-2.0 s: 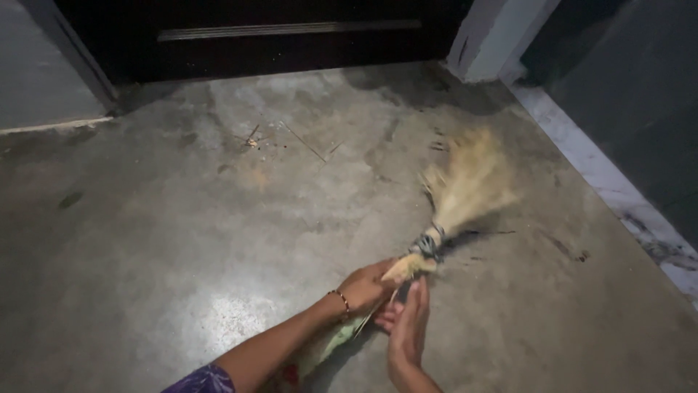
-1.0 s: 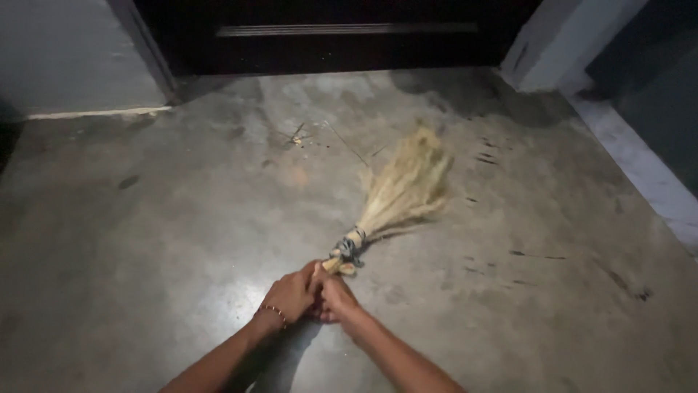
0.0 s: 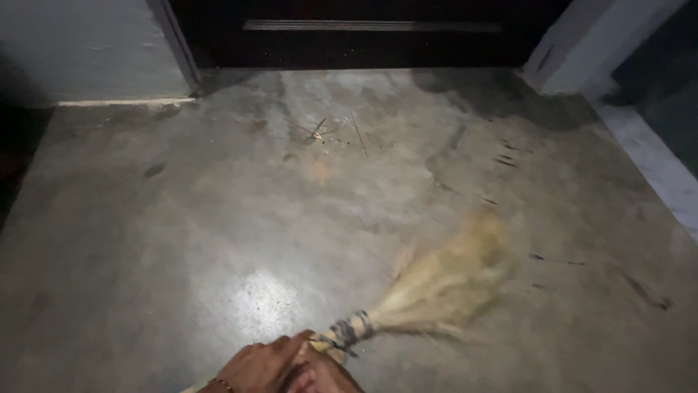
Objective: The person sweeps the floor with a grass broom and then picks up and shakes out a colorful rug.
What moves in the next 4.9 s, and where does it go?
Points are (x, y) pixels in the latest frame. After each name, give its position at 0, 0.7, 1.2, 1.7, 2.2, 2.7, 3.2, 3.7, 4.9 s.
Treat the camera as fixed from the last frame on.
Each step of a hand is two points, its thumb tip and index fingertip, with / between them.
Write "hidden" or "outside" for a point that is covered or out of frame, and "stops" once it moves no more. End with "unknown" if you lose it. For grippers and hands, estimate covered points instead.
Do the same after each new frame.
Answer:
grass broom: (351, 329) (356, 219) (435, 213) (360, 183) (413, 178) (452, 187) (374, 179) (488, 121) (308, 179)
left hand: (299, 371)/(306, 332) (324, 264)/(323, 240) (419, 247)/(420, 241) (357, 228)/(352, 219) (408, 229)/(393, 211) (435, 221)/(432, 208) (351, 226)/(348, 208) (454, 151)/(453, 140) (307, 240)/(297, 217)
right hand: (311, 342)/(293, 356) (335, 252)/(324, 257) (422, 230)/(411, 230) (358, 210)/(350, 212) (416, 207)/(405, 205) (440, 203)/(429, 210) (365, 204)/(365, 204) (464, 145)/(473, 141) (311, 209)/(316, 190)

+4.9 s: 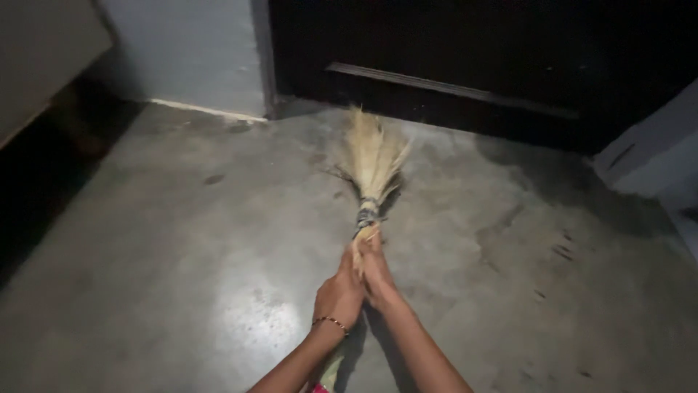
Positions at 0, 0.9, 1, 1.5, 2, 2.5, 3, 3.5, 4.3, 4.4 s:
grass broom: (368, 213) (371, 274) (347, 259) (351, 248) (330, 335) (307, 223) (343, 268) (322, 230) (318, 265) (328, 259)
left hand: (356, 269)/(351, 246) (326, 327)/(332, 303) (309, 316)/(312, 290) (293, 309)/(305, 279) outside/(277, 353) (256, 276)/(267, 245) (295, 322)/(305, 287) (287, 303)/(290, 270) (359, 309)/(341, 285) (364, 308)/(347, 284)
right hand: (362, 241)/(369, 225) (344, 301)/(375, 289) (325, 286)/(354, 270) (330, 268)/(323, 267) (309, 345)/(293, 353) (292, 235)/(275, 251) (329, 278)/(315, 291) (313, 252)/(309, 256) (325, 287)/(334, 280) (335, 281)/(345, 270)

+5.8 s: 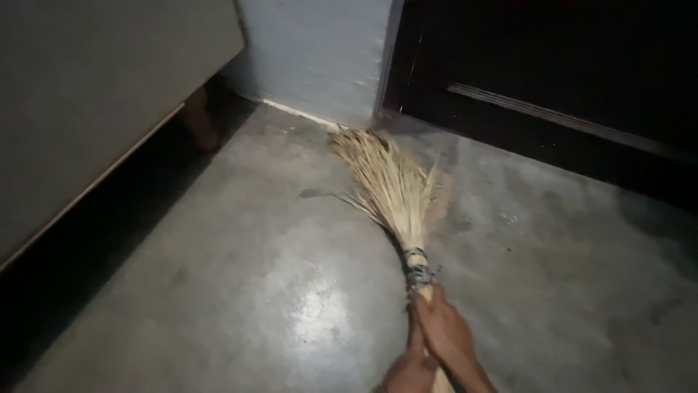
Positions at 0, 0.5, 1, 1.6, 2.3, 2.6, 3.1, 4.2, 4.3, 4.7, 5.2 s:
grass broom: (418, 269) (344, 284) (449, 276) (496, 366) outside outside outside outside outside (472, 381) outside
right hand: (418, 297)/(433, 291) (355, 312)/(369, 304) (448, 310)/(449, 310) (466, 372)/(447, 362) outside/(505, 383) outside outside outside outside (436, 378)/(424, 370) outside

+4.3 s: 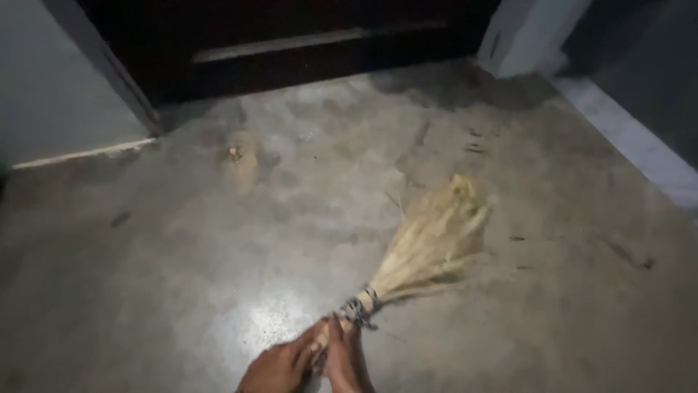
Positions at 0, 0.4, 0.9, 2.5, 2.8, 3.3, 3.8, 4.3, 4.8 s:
grass broom: (360, 306) (338, 256) (364, 329) (300, 376) (297, 292) outside outside (433, 367) outside
left hand: (315, 344)/(321, 320) (298, 301)/(305, 271) (288, 371)/(313, 332) (231, 385)/(266, 354) (245, 335)/(257, 304) outside outside outside/(395, 380) outside
right hand: (335, 320)/(335, 321) (319, 274)/(311, 277) (342, 334)/(336, 334) unknown

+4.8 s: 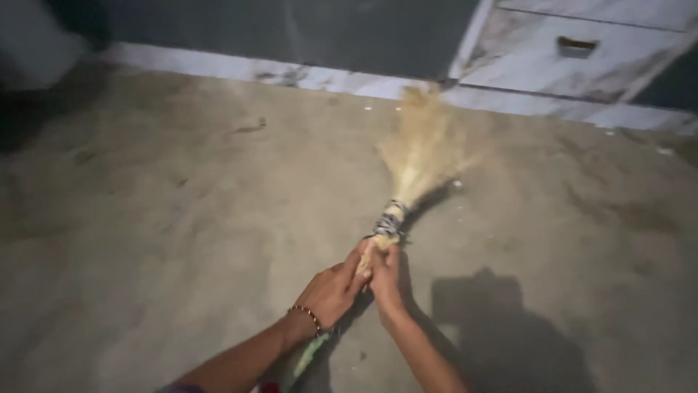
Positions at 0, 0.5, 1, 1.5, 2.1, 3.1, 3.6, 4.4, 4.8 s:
grass broom: (390, 221) (482, 263) (294, 230) (393, 205) (245, 196) (310, 223) (191, 297) (196, 204) (88, 245)
left hand: (367, 273)/(361, 244) (445, 294)/(444, 271) (303, 289)/(289, 275) (368, 255)/(366, 230) (262, 248)/(246, 238) (280, 267)/(281, 245) (206, 378)/(185, 355) (197, 262)/(185, 242) (125, 292)/(108, 288)
right hand: (376, 246)/(374, 247) (456, 276)/(450, 282) (294, 257)/(306, 248) (381, 224)/(398, 213) (249, 223)/(259, 201) (296, 243)/(308, 235) (186, 340)/(211, 296) (197, 235)/(208, 215) (106, 277)/(115, 236)

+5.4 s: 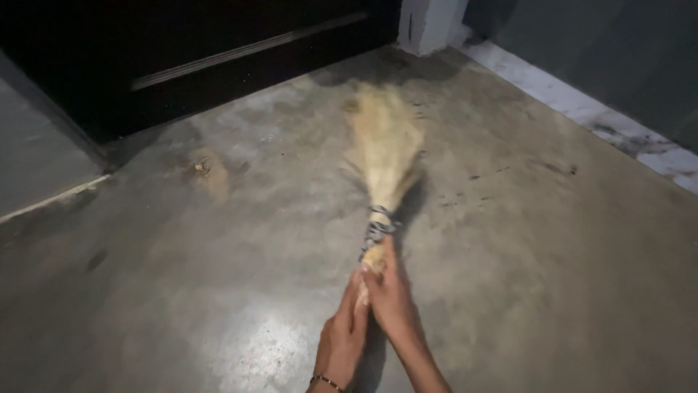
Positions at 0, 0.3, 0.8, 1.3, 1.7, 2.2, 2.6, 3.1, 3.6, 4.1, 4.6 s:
grass broom: (378, 224) (411, 306) (299, 272) (373, 267) (342, 270) (317, 197) (404, 207) (318, 218) (381, 146) (378, 166) (305, 141)
left hand: (362, 304)/(354, 272) (368, 368)/(374, 334) (283, 345)/(277, 321) (332, 335)/(328, 305) (316, 336)/(314, 309) (301, 275)/(294, 252) (371, 259)/(369, 234) (307, 273)/(304, 256) (366, 202)/(357, 182) (370, 212)/(364, 195) (319, 208)/(303, 187)
right hand: (366, 268)/(390, 239) (384, 337)/(419, 320) (287, 310)/(312, 278) (351, 302)/(380, 280) (322, 306)/(353, 279) (310, 240)/(331, 202) (385, 231)/(382, 239) (311, 247)/(322, 232) (370, 178)/(373, 170) (370, 190)/(372, 182) (310, 179)/(318, 150)

